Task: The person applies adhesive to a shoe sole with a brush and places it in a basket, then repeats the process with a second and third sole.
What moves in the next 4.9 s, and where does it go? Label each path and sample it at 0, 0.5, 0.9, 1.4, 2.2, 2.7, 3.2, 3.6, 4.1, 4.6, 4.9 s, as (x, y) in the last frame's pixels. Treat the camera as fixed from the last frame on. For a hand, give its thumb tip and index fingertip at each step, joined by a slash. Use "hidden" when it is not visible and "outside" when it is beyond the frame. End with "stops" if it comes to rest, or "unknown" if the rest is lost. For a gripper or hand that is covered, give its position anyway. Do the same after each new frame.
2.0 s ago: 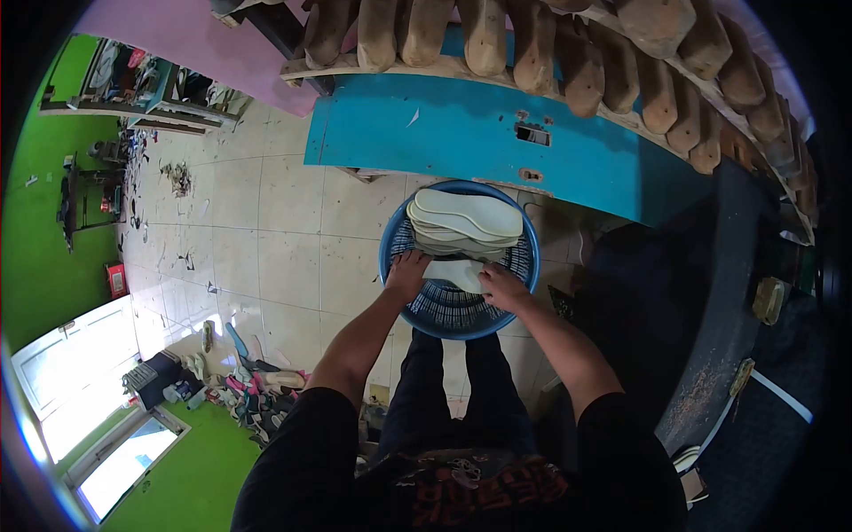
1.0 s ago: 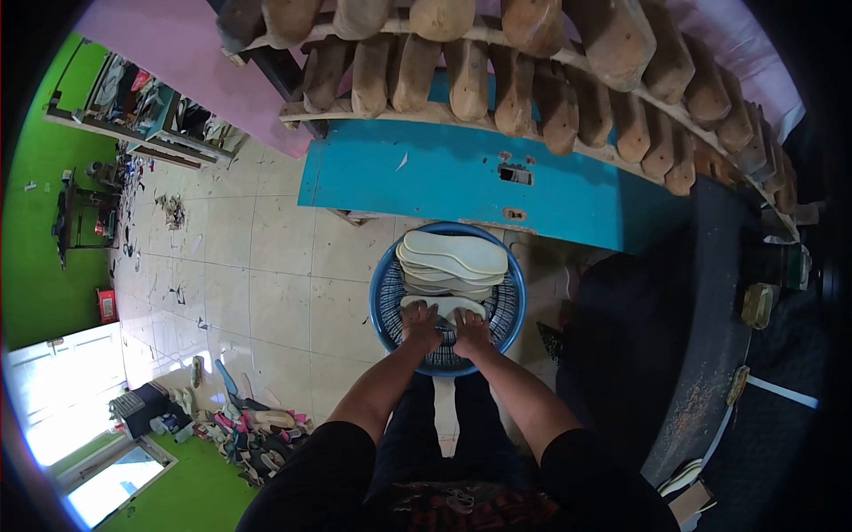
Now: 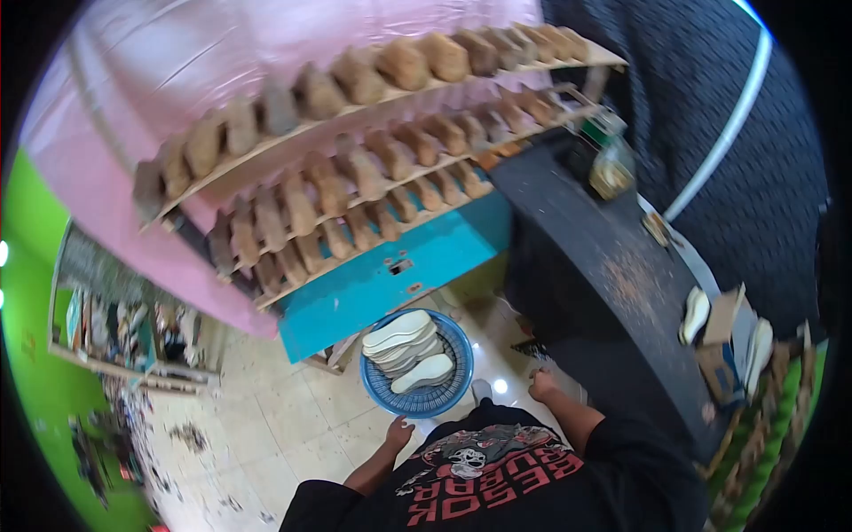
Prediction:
cream and tan shoe sole: (696, 315) (696, 315) (696, 315) (696, 315) (696, 315) (697, 317) (690, 300) (688, 291) (683, 299) (658, 276) (642, 263)
left hand: (415, 426)/(405, 413) (420, 399)/(417, 383) (501, 364)/(502, 358) (621, 302)/(621, 304) (690, 288)/(687, 301) (700, 300)/(691, 311) (695, 291)/(689, 301) (697, 282)/(698, 274) (692, 289)/(692, 283) (668, 263)/(664, 263) (649, 250)/(649, 256)
right hand: (535, 387)/(531, 377) (569, 425)/(569, 423) (600, 385)/(600, 381) (646, 332)/(645, 328) (686, 327)/(693, 324) (688, 328)/(697, 328) (690, 316)/(695, 317) (686, 311)/(687, 310) (689, 309)/(687, 310) (677, 265)/(677, 267) (675, 235)/(673, 236)

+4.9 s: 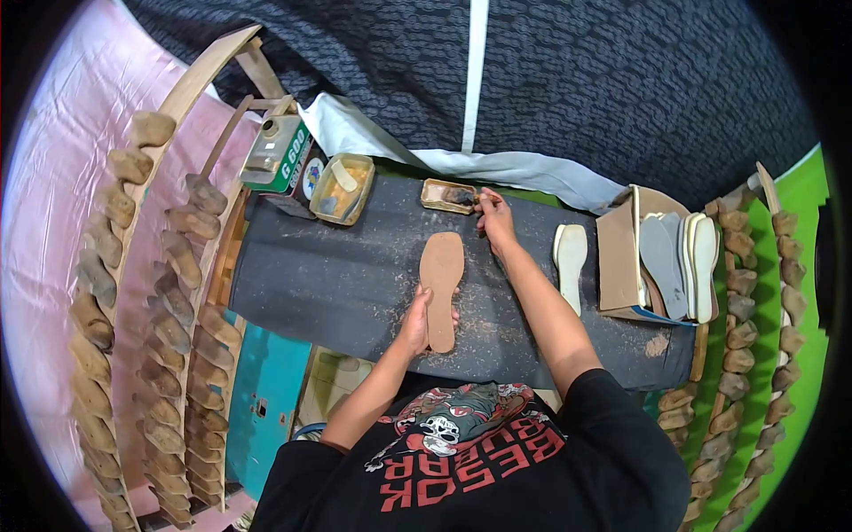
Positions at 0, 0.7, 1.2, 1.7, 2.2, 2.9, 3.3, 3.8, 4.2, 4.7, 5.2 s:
cream and tan shoe sole: (441, 290) (423, 280) (433, 279) (438, 280) (440, 284) (447, 281) (460, 274) (474, 280) (477, 280) (477, 281) (484, 277)
small adhesive brush: (474, 198) (466, 187) (460, 185) (455, 187) (457, 185) (486, 178) (492, 214) (513, 229) (512, 234) (515, 228) (526, 237)
left hand: (429, 289)/(443, 280) (409, 278)/(424, 269) (418, 278)/(432, 270) (425, 280)/(438, 269) (425, 283)/(439, 273) (426, 274)/(458, 273) (440, 267)/(467, 266) (457, 275)/(484, 277) (459, 274)/(487, 276) (461, 273)/(486, 272) (466, 270)/(496, 274)
right hand: (480, 194)/(481, 188) (470, 174)/(477, 175) (459, 175)/(468, 173) (451, 178)/(459, 175) (456, 177)/(464, 176) (496, 168)/(496, 173) (512, 203)/(507, 207) (524, 228)/(524, 227) (525, 232)/(525, 229) (528, 227)/(531, 221) (542, 237)/(542, 232)

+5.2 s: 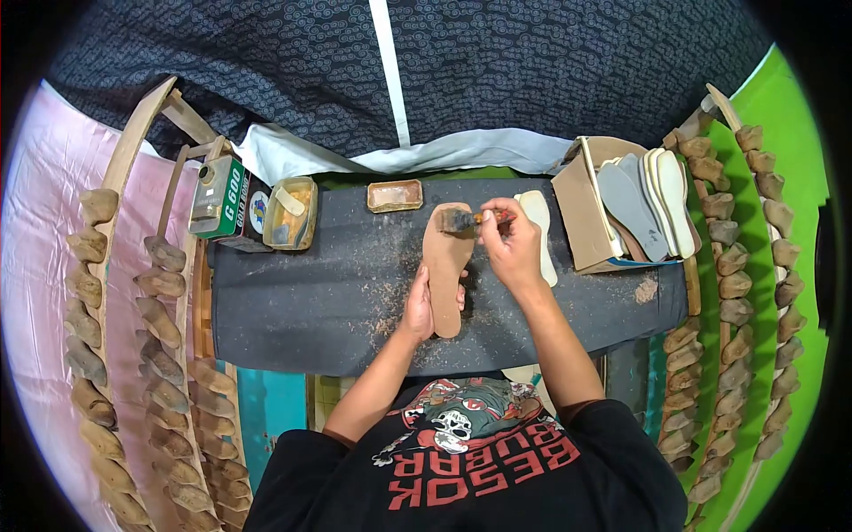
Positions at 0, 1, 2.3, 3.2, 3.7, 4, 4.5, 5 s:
cream and tan shoe sole: (446, 267) (443, 273) (439, 262) (393, 271) (393, 267) (395, 257) (408, 249) (422, 254)
small adhesive brush: (471, 219) (468, 214) (471, 200) (411, 180) (413, 181) (433, 163) (452, 216) (466, 213)
left hand: (423, 267)/(455, 263) (420, 269)/(449, 262) (417, 260)/(448, 254) (374, 274)/(404, 265) (373, 270)/(404, 261) (376, 258)/(406, 251) (390, 250)/(423, 244) (401, 253)/(436, 246)
right hand: (488, 215)/(488, 209) (486, 205)/(486, 202) (486, 196)/(489, 191) (409, 172)/(421, 171) (412, 175)/(421, 171) (448, 152)/(451, 155) (470, 207)/(474, 206) (488, 202)/(492, 201)

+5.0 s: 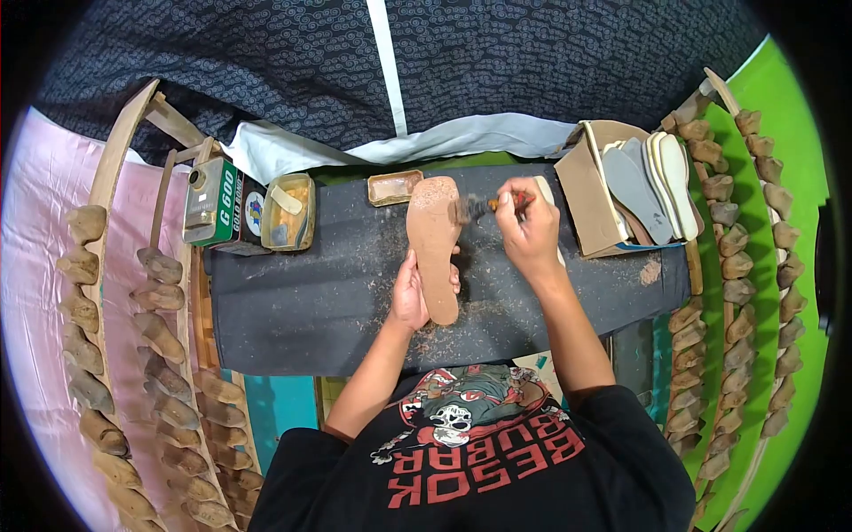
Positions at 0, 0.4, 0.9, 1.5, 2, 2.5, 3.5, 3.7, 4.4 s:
cream and tan shoe sole: (433, 249) (440, 247) (441, 251) (439, 256) (421, 273) (392, 281) (393, 266) (391, 266) (410, 255)
small adhesive brush: (482, 206) (488, 193) (469, 218) (448, 226) (414, 164) (388, 173) (412, 170) (413, 164) (408, 205)
left hand: (412, 249)/(447, 240) (417, 247)/(455, 242) (416, 252)/(453, 250) (416, 255)/(447, 254) (397, 274)/(435, 270) (372, 284)/(400, 271) (375, 270)/(406, 258) (372, 269)/(401, 255) (385, 254)/(419, 252)
right hand: (504, 195)/(509, 193) (505, 182)/(509, 180) (481, 210)/(487, 205) (458, 215)/(461, 208) (419, 145)/(423, 152) (383, 159)/(393, 160) (408, 154)/(418, 152) (414, 150)/(421, 148) (411, 200)/(416, 182)

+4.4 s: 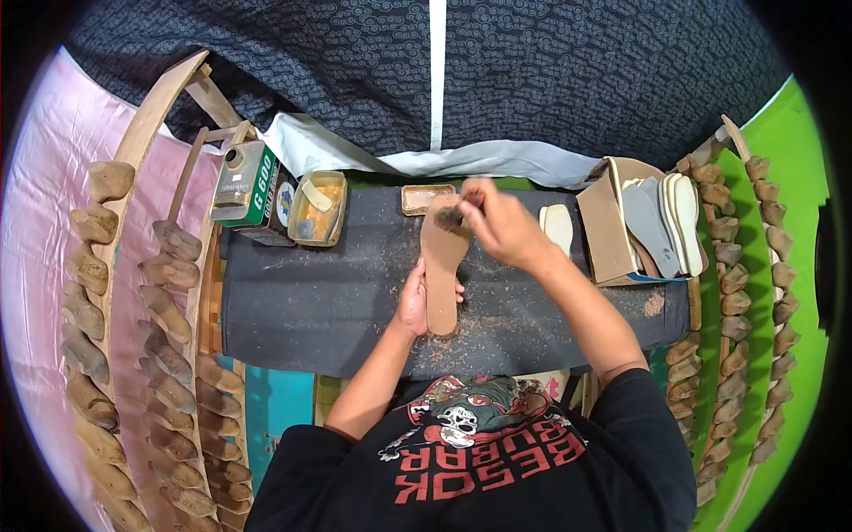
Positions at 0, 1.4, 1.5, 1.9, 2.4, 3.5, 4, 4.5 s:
cream and tan shoe sole: (442, 263) (452, 268) (449, 267) (453, 265) (450, 260) (457, 271) (438, 275) (410, 284)
small adhesive brush: (459, 213) (470, 205) (455, 236) (465, 224) (477, 242) (493, 222) (480, 187) (448, 185)
left hand: (418, 259)/(451, 262) (429, 264)/(460, 265) (427, 264)/(459, 265) (432, 262)/(463, 264) (424, 257)/(459, 259) (433, 267)/(464, 270) (418, 274)/(447, 275) (390, 288)/(419, 281)
right hand: (464, 208)/(469, 193) (477, 196)/(483, 184) (462, 230)/(468, 213) (471, 219)/(479, 206) (484, 240)/(492, 228) (498, 218)/(507, 209) (487, 180)/(495, 173) (443, 176)/(453, 170)

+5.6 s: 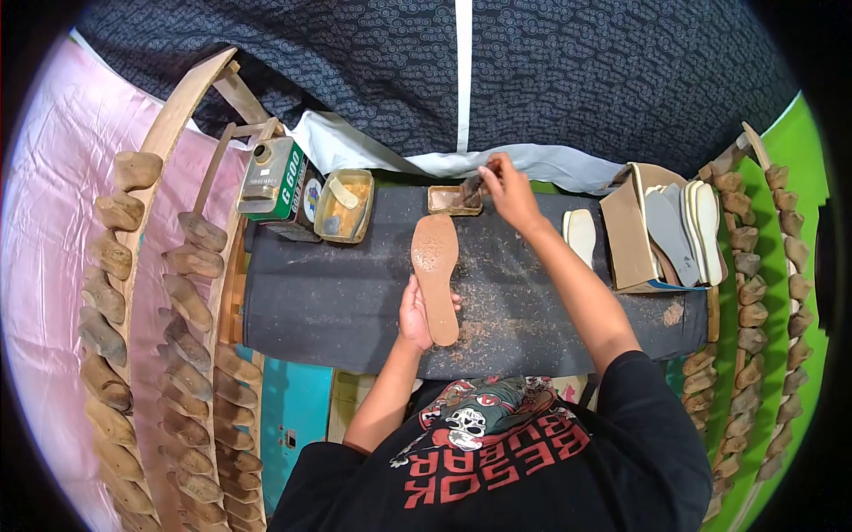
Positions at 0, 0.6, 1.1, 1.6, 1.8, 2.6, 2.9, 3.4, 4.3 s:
cream and tan shoe sole: (434, 278) (461, 258) (470, 261) (474, 263) (471, 259) (479, 264) stops
small adhesive brush: (478, 180) (502, 224) (519, 233) (509, 236) (483, 270) (496, 234) (482, 265) (485, 260) (502, 268)
left hand: (413, 277)/(443, 274) (439, 255)/(471, 256) (448, 256)/(480, 260) (452, 256)/(482, 257) (447, 251)/(477, 246) (445, 252)/(479, 241) (442, 253)/(479, 244) (440, 258)/(479, 247) (459, 254)/(491, 254)
right hand: (482, 170)/(490, 165) (508, 220)/(514, 209) (526, 228)/(532, 218) (513, 232)/(519, 220) (489, 271)/(496, 258) (501, 233)/(508, 223) (486, 264)/(493, 251) (491, 255)/(496, 246) (509, 262)/(514, 251)

